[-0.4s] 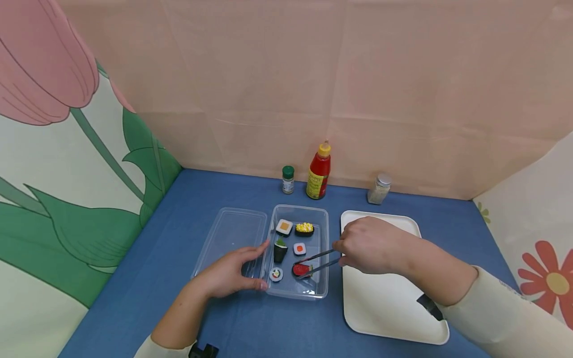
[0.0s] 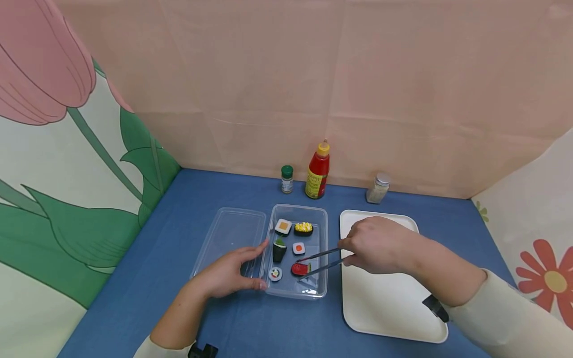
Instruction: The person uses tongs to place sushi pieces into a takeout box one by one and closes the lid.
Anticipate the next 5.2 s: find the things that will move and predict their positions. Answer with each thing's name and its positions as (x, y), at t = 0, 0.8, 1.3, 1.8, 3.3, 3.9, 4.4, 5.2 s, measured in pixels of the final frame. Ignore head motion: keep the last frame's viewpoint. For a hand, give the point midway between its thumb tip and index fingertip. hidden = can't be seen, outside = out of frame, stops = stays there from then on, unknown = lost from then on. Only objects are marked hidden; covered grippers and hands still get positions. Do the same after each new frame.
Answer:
metal tongs: (345, 254) (366, 254) (371, 256) (384, 265) (443, 267) (460, 269) (470, 272) (467, 273)
right hand: (341, 260) (366, 258) (379, 263) (395, 274) (454, 280) (474, 284) (482, 287) (480, 292)

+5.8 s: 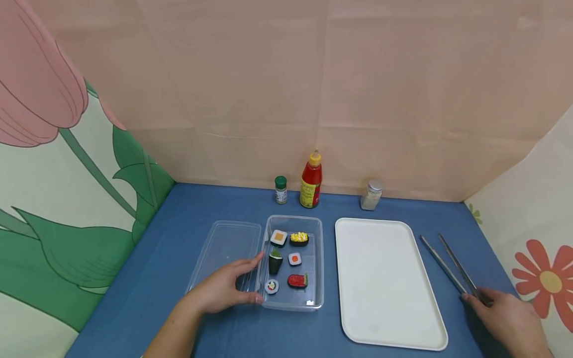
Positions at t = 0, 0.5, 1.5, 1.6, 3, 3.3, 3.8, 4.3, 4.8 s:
right hand: (471, 302) (469, 297) (406, 268) (395, 267) (308, 271) (292, 279) (259, 298) (239, 312) (225, 322)

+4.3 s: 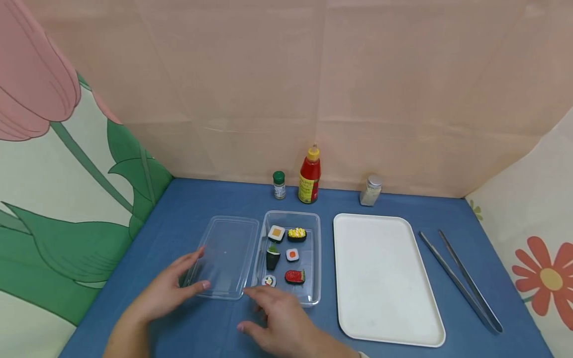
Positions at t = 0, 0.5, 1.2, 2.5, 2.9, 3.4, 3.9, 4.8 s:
clear plastic lid: (224, 256) (224, 256) (224, 256) (225, 236) (246, 229) (265, 229) (285, 236) (286, 230)
left hand: (204, 264) (195, 269) (191, 272) (194, 254) (217, 250) (235, 250) (248, 243) (249, 240)
right hand: (235, 309) (221, 318) (223, 313) (240, 290) (268, 276) (289, 266) (323, 248) (318, 232)

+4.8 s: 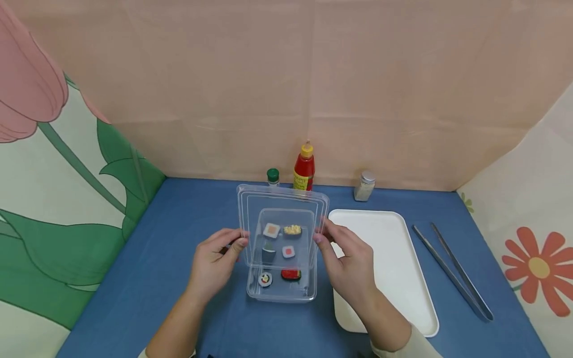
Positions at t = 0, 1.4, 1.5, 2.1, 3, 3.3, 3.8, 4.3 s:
clear plastic lid: (281, 228) (283, 253) stops
left hand: (245, 239) (252, 240) (253, 241) (255, 243) (254, 252) (254, 259) (255, 260) (259, 233)
right hand: (313, 229) (309, 233) (309, 233) (309, 235) (304, 251) (300, 267) (300, 267) (301, 230)

